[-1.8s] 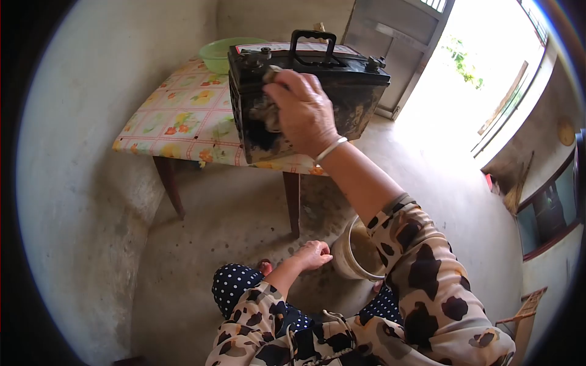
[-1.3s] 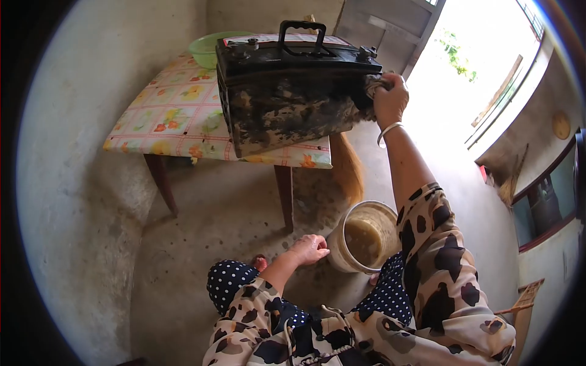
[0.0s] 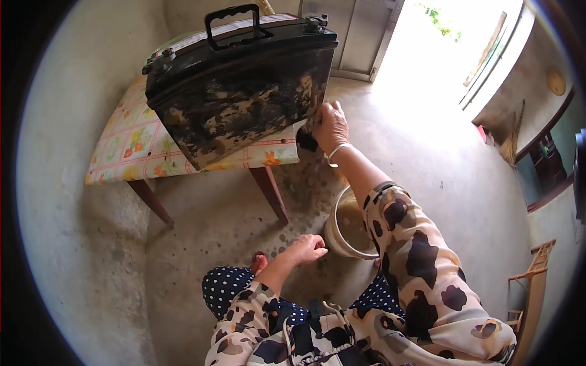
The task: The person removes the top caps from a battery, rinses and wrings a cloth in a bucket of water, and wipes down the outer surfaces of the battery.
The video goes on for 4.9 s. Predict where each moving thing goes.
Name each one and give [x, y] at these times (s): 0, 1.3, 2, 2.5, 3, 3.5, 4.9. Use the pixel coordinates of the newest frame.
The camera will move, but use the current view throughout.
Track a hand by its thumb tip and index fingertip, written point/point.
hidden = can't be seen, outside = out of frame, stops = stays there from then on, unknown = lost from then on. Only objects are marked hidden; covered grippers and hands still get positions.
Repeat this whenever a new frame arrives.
dirty patterned cloth: [309, 132] [308, 116] [321, 97] [303, 99] [314, 105] [327, 111] [290, 102]
right hand: [322, 118]/[322, 111] [310, 108]/[323, 96] [315, 99]/[327, 82] [305, 103]/[300, 89] [316, 105]/[312, 93] [330, 108]/[327, 95] [293, 104]/[311, 87]

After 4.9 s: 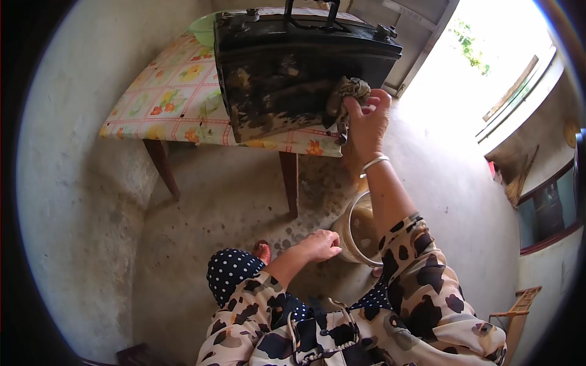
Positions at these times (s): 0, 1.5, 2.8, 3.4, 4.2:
dirty patterned cloth: [346, 99] [267, 85] [235, 100] [234, 121] [225, 127]
right hand: [349, 101]/[368, 90] [281, 102]/[287, 60] [261, 103]/[233, 85] [257, 116]/[232, 102] [249, 120]/[223, 112]

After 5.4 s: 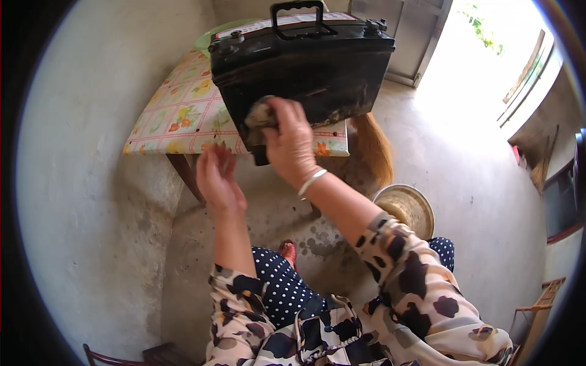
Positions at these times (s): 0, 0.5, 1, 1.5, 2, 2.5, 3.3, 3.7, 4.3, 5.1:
dirty patterned cloth: [259, 123] [322, 103] [371, 107] [321, 120] [361, 116] [317, 126] [276, 140] [292, 125] [295, 194] [363, 232]
left hand: [209, 152]/[213, 147] [252, 177]/[254, 173] [252, 174]/[254, 172] [260, 173]/[264, 172] [258, 174]/[263, 174] [258, 175]/[265, 175] [247, 174]/[258, 172] [234, 182]/[241, 180] [273, 193]/[273, 190] [352, 193]/[355, 194]
right hand: [272, 128]/[272, 101] [321, 108]/[336, 90] [371, 106]/[384, 96] [326, 121]/[340, 118] [360, 107]/[377, 101] [309, 128]/[329, 112] [274, 144]/[290, 122] [281, 138]/[297, 112] [307, 200]/[307, 176] [368, 232]/[371, 228]

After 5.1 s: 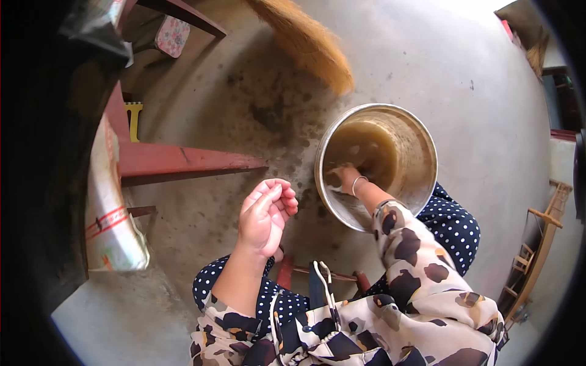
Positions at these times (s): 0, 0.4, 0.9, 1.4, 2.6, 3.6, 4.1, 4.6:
dirty patterned cloth: [337, 176] [357, 151] [338, 175] [366, 156] [359, 171] [363, 174] [362, 164] [368, 165]
left hand: [275, 186]/[282, 183] [300, 175]/[305, 173] [311, 171]/[316, 171] [347, 156]/[351, 156] [347, 151]/[346, 151] [347, 136]/[364, 144] [358, 149]/[358, 149] [359, 155]/[353, 151]
right hand: [344, 174]/[347, 165] [369, 159]/[364, 145] [339, 181]/[339, 174] [373, 140]/[372, 139] [368, 152]/[363, 153] [362, 166]/[360, 151] [370, 137]/[372, 143] [375, 151]/[375, 150]

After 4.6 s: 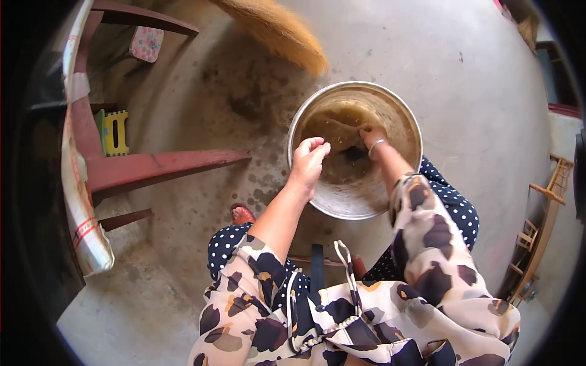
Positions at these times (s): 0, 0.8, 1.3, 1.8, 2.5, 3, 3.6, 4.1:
dirty patterned cloth: [353, 149] [369, 169] [366, 151] [361, 160] hidden hidden [56, 126] hidden
left hand: [329, 143]/[326, 139] [362, 140]/[383, 151] [375, 189]/[365, 159] [368, 183]/[343, 153] [237, 246]/[232, 229] [239, 257]/[234, 239] [243, 263]/[238, 242] [241, 264]/[235, 245]
right hand: [359, 134]/[359, 133] [364, 127]/[348, 135] [363, 119]/[359, 125] [367, 138]/[360, 133] unknown

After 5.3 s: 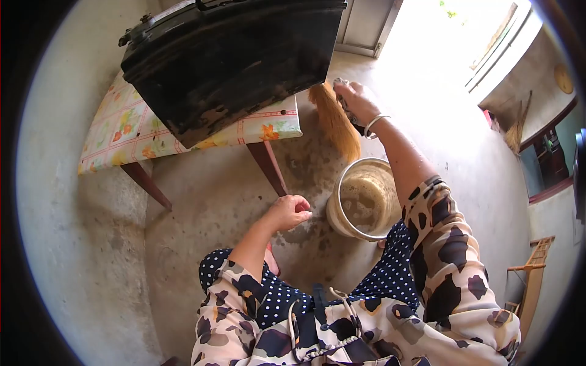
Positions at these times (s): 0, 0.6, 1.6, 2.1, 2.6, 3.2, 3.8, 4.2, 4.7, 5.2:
dirty patterned cloth: [345, 99] [323, 87] [329, 87] [240, 112] [237, 112] [213, 110] [257, 59] [319, 43] [298, 46] [191, 148]
right hand: [339, 86]/[343, 93] [340, 73]/[344, 70] [319, 86]/[334, 79] [254, 113]/[258, 98] [264, 109]/[256, 90] [249, 108]/[231, 89] [272, 70]/[268, 41] [314, 42]/[327, 29] [288, 56]/[303, 34] [217, 130]/[196, 124]

